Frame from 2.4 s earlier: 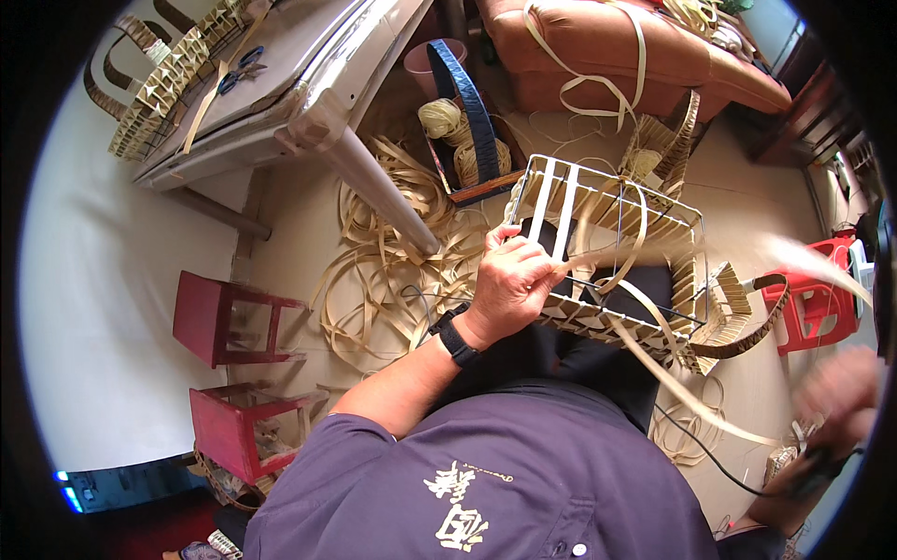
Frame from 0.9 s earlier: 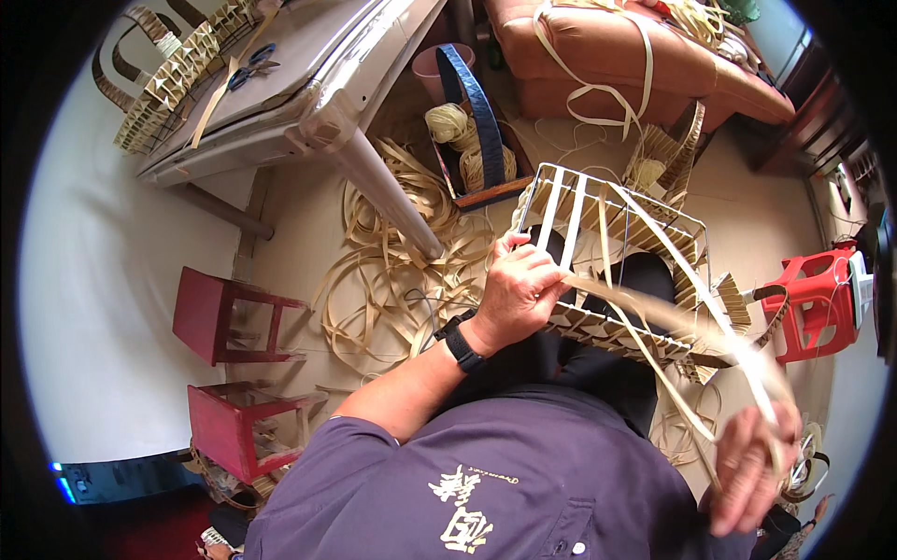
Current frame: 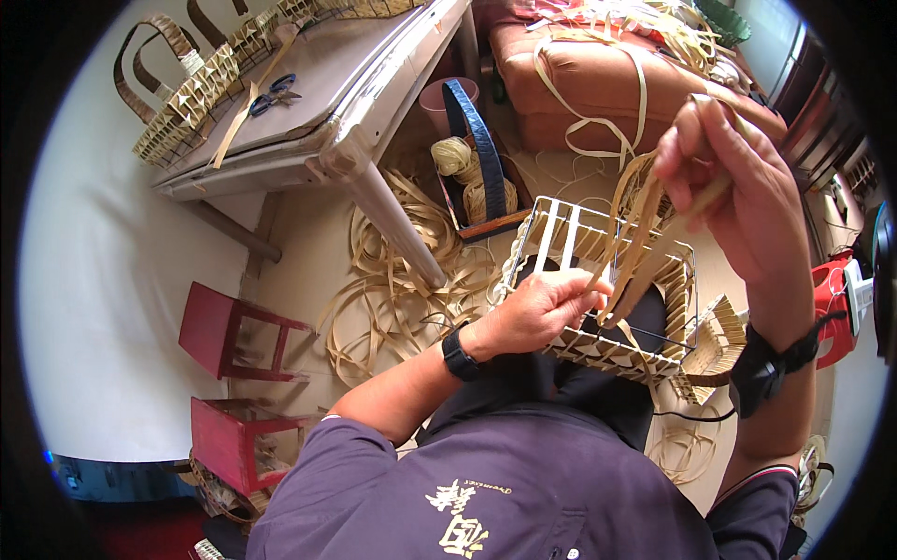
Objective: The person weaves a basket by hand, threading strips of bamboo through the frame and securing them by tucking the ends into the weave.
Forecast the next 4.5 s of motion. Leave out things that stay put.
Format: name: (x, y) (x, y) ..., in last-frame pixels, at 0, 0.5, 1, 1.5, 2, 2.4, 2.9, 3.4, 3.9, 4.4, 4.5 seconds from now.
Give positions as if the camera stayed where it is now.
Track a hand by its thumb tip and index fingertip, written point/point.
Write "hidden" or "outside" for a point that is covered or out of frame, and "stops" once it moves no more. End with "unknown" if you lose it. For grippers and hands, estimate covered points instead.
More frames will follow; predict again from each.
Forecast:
wire-frame basket with woven sides: (597, 288) (602, 288) (603, 287) (597, 287) (599, 284) (593, 288) (599, 286) (610, 288) (620, 291) (608, 290) (608, 290)
long pale bamboo strip: (648, 231) (658, 223) (580, 183) (661, 205) (584, 229) (631, 241) (663, 225) (624, 261) (611, 236) (619, 223) (615, 222)
left hand: (610, 320)/(615, 310) (606, 335)/(629, 312) (601, 259)/(609, 297) (606, 255)/(633, 270) (598, 248)/(610, 277) (621, 294)/(637, 303) (624, 297)/(616, 320) (600, 265)/(604, 290) (583, 250)/(579, 279) (582, 245)/(594, 276) (580, 245)/(592, 276)
right hand: (728, 103)/(705, 157) (708, 126)/(687, 133) (706, 184)/(659, 203) (656, 231)/(641, 254) (572, 335)/(569, 314) (723, 152)/(704, 172) (750, 103)/(722, 94) (758, 370)/(746, 355) (720, 442)/(720, 446) (690, 297)/(704, 228) (685, 308)/(685, 234)

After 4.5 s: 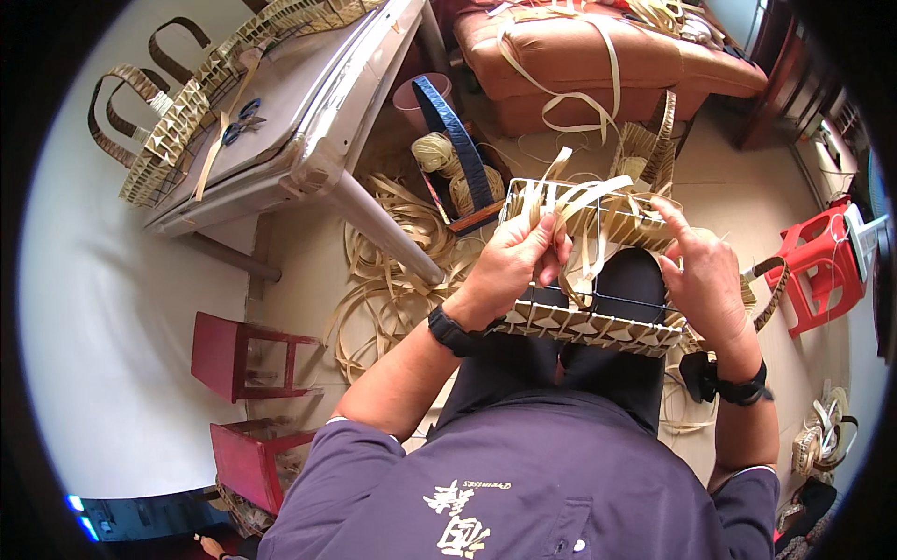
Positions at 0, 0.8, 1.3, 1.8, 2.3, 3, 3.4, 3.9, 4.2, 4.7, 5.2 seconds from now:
long pale bamboo strip: (589, 196) (639, 198) (576, 194) (601, 206) (628, 207) (595, 211) (663, 137) (596, 215) (583, 213) (595, 251) (584, 235)
left hand: (557, 225)/(574, 254) (598, 264)/(623, 279) (571, 230)/(591, 256) (594, 248)/(599, 276) (605, 265)/(612, 291) (593, 257)/(622, 277) (601, 296)/(618, 321) (583, 262)/(589, 294) (578, 250)/(604, 272) (572, 235)/(583, 269) (574, 253)/(603, 270)
right hand: (676, 273)/(663, 198) (727, 107)/(698, 112) (577, 314)/(580, 309) (614, 262)/(600, 243) (672, 197)/(661, 193) (579, 307)/(575, 309) (720, 242)/(685, 252) (593, 300)/(580, 285) (585, 304)/(584, 303) (568, 320)/(566, 300) (579, 316)/(572, 334)

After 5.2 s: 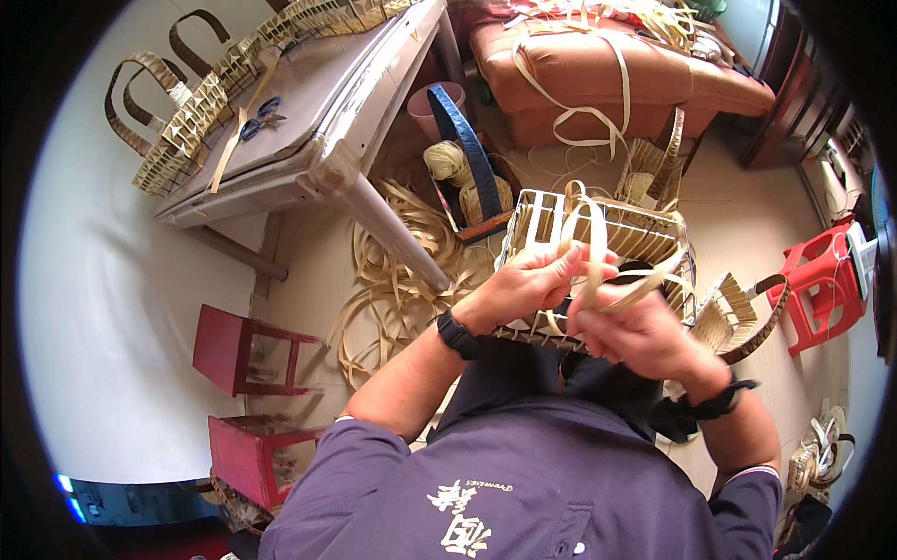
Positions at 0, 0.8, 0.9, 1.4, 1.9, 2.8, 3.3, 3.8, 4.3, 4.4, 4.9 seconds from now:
long pale bamboo strip: (597, 245) (596, 224) (621, 225) (618, 220) (705, 227) (702, 215) (623, 232) (637, 231) (704, 224) (665, 200) (721, 241)
left hand: (586, 263)/(613, 281) (590, 257)/(611, 282) (585, 260)/(613, 261) (591, 257)/(601, 294) (619, 307)/(631, 322) (612, 296)/(611, 320) (593, 264)/(617, 282) (607, 272)/(608, 309) (619, 318)/(626, 332) (607, 295)/(608, 317) (615, 320)/(630, 333)
right hand: (589, 323)/(581, 341) (587, 314)/(594, 307) (605, 298)/(609, 325) (626, 276)/(615, 262) (831, 139)/(801, 125) (825, 130)/(804, 122) (604, 306)/(603, 314) (623, 298)/(622, 266) (840, 149)/(807, 118) (766, 155)/(736, 142) (841, 175)/(821, 159)

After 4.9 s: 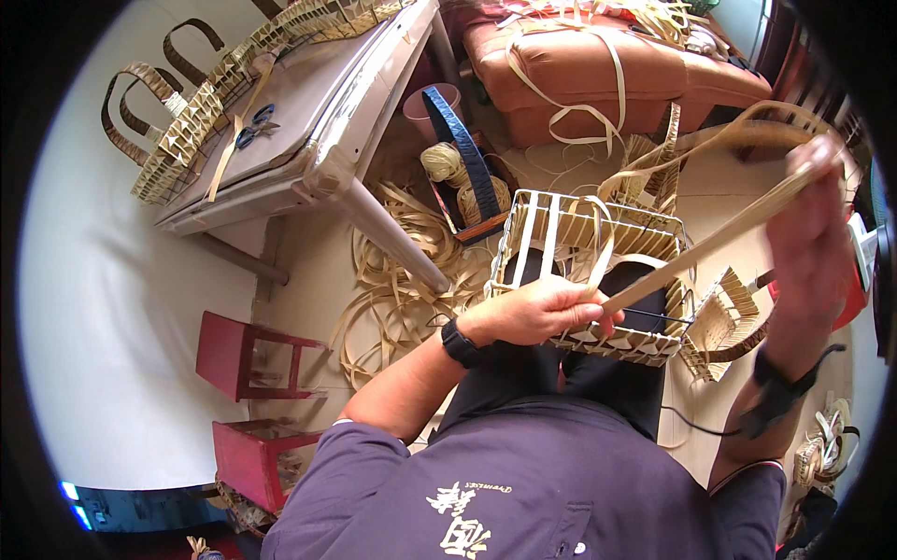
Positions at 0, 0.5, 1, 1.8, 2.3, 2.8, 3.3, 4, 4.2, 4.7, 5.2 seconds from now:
long pale bamboo strip: (715, 238) (590, 236) (614, 221) (600, 238) (652, 217) (721, 233) (622, 238) (605, 223) (676, 184) (613, 229) (727, 242)
left hand: (611, 320)/(626, 332) (588, 272)/(619, 279) (593, 269)/(611, 295) (585, 264)/(603, 291) (596, 278)/(604, 305) (605, 313)/(619, 323) (590, 282)/(608, 301) (586, 276)/(601, 299) (597, 283)/(622, 297) (585, 290)/(591, 317) (596, 286)/(620, 293)
right hand: (837, 166)/(815, 150) (587, 337)/(598, 336) (586, 334)/(589, 323) (578, 332)/(578, 315) (715, 209)/(703, 194) (821, 179)/(789, 150) (585, 327)/(586, 329) (576, 344)/(581, 338) (702, 255)/(682, 292) (578, 340)/(583, 328) (855, 181)/(838, 169)

